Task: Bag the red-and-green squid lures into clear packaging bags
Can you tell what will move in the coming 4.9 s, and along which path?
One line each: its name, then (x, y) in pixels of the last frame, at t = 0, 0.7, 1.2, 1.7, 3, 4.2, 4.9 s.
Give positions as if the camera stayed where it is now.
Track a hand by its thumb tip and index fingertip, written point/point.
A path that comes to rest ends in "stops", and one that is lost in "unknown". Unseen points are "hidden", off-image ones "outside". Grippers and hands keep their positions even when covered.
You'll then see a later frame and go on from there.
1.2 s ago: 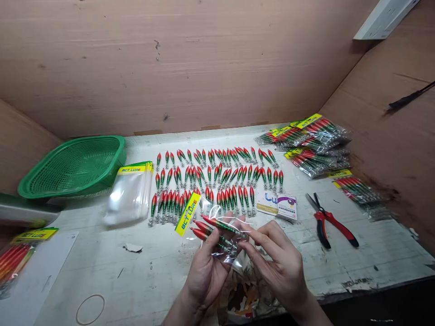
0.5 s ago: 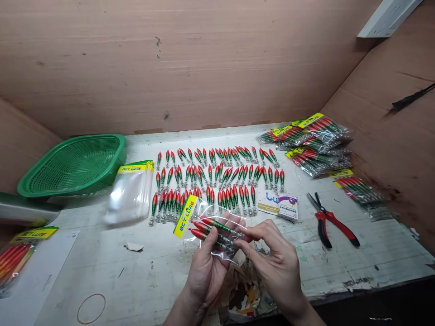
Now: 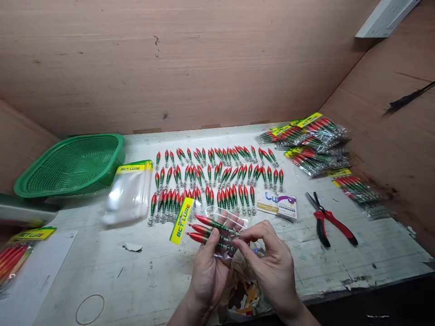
clear bag with yellow header: (207, 232) (193, 228) (193, 227) (193, 228) (208, 229) (201, 230) (209, 231)
red-and-green squid lure: (212, 224) (192, 223) (195, 220) (196, 222) (207, 222) (204, 224) (211, 227)
red-and-green squid lure: hidden (247, 246) (246, 242) (254, 243) (295, 237) (230, 224) (216, 221)
left hand: (216, 227)/(221, 212) (193, 220)/(195, 206) (197, 220)/(199, 205) (198, 220)/(203, 207) (211, 220)/(216, 210) (210, 222)/(212, 209) (220, 226)/(223, 214)
right hand: (240, 240)/(243, 244) (254, 240)/(259, 250) (252, 268)/(238, 263) (260, 261)/(248, 256) (318, 254)/(311, 242) (253, 240)/(251, 232) (242, 238)/(239, 226)

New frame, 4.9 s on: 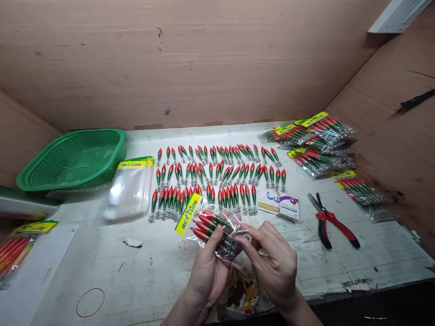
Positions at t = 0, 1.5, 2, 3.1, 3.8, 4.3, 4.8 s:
red-and-green squid lure: (217, 220) (208, 216) (209, 216) (210, 218) (215, 220) stops
red-and-green squid lure: (254, 196) (257, 196) (268, 198) (230, 221) (229, 217) (228, 215) (224, 214)
left hand: (221, 225)/(224, 213) (207, 220)/(212, 206) (208, 221)/(212, 209) (213, 222)/(213, 210) (219, 225)/(220, 212) stops
right hand: (243, 238)/(240, 225) (259, 210)/(264, 213) (276, 211)/(276, 208) (256, 241)/(254, 229) (253, 239)/(247, 226) (256, 236)/(248, 222) (256, 238)/(248, 224)

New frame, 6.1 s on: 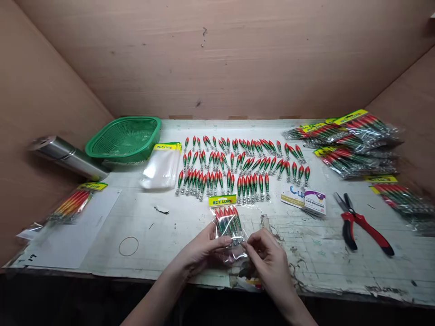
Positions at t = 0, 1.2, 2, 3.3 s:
clear bag with yellow header: (228, 226) (227, 225) (222, 229) (223, 234)
red-and-green squid lure: (228, 224) (227, 224) (222, 229) (223, 234)
red-and-green squid lure: (232, 223) (231, 223) (227, 229) (228, 233)
red-and-green squid lure: (237, 222) (236, 223) (232, 228) (232, 233)
left hand: (234, 242)/(230, 225) (199, 276)/(215, 261) (206, 262)/(212, 263) (209, 256)/(211, 261)
right hand: (246, 242)/(250, 251) (220, 267)/(219, 273) (314, 246)/(306, 237) (242, 250)/(241, 257)

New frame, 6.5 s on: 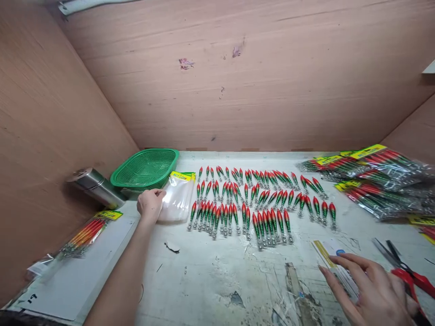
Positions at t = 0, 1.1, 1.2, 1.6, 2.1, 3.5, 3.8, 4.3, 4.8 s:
clear bag with yellow header: (176, 197) (222, 215) (222, 214) (222, 216) (223, 228) (230, 228) (228, 228) (223, 218) (222, 217)
red-and-green squid lure: (287, 223) (287, 223) (287, 223) (287, 223) (285, 218) (241, 238) (240, 246) (245, 231) (243, 230)
white and purple card packet: (338, 267) (355, 275) stops
left hand: (165, 191)/(162, 193) (224, 219)/(231, 214) (225, 219)/(231, 214) (227, 221)/(232, 216) (225, 223)/(232, 217) (240, 232)/(243, 229) (235, 228)/(243, 221) (226, 222)/(242, 215) (225, 221)/(245, 219)
right hand: (329, 272)/(327, 261) (298, 232)/(297, 235) (299, 232)/(296, 237) (298, 224)/(298, 230) (289, 226)/(294, 233) (267, 261)/(262, 251) (263, 256)/(259, 246) (266, 249)/(262, 240) (262, 247)/(261, 239)

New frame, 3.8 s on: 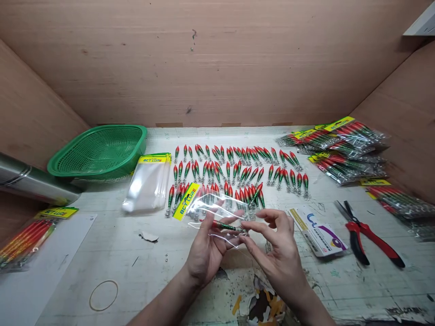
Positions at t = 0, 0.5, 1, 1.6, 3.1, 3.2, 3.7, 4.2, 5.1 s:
clear bag with yellow header: (209, 213) (203, 203) (202, 201) (206, 205) (205, 216) (206, 216) stops
red-and-green squid lure: (223, 226) (229, 211) (226, 210) (224, 209) (200, 223) stops
red-and-green squid lure: (262, 199) (262, 199) (262, 199) (262, 199) (262, 199) (264, 199) (274, 199) (303, 223) (249, 235)
left hand: (217, 211)/(225, 202) (207, 205)/(225, 195) (206, 204)/(228, 200) (206, 207)/(221, 196) (207, 205)/(220, 197) (208, 206)/(220, 198) (207, 206)/(223, 200) (208, 206)/(225, 200) (203, 205)/(220, 197)
right hand: (247, 234)/(243, 225) (250, 227)/(246, 218) (246, 225)/(245, 217) (244, 225)/(242, 215) (267, 215)/(270, 219) (271, 215)/(273, 218) (280, 213)/(282, 215) (330, 273)/(335, 265) (279, 269)/(270, 260)

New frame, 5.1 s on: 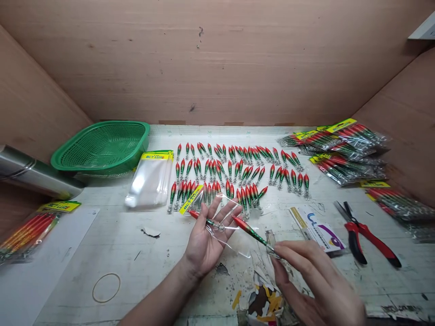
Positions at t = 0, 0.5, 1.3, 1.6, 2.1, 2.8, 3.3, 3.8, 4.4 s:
red-and-green squid lure: (251, 232) (222, 213) (210, 214) (209, 214) (209, 212) (212, 215) (211, 216) (211, 215) (215, 216)
red-and-green squid lure: (261, 195) (261, 195) (258, 192) (282, 196) (239, 218) (232, 212) (233, 217) (228, 212) (228, 213)
left hand: (206, 202)/(222, 194) (218, 207)/(233, 197) (213, 205)/(226, 199) (212, 204)/(227, 199) (210, 203)/(224, 196) (213, 206)/(229, 200) (215, 208)/(227, 200) (215, 208)/(227, 201) (220, 209)/(233, 204)
right hand: (280, 265)/(272, 255) (245, 232)/(242, 234) (261, 193)/(259, 200) (279, 198)/(278, 200) (260, 230)/(254, 230) (247, 233)/(244, 220) (264, 239)/(254, 224) (255, 230)/(252, 212) (259, 226)/(249, 225)

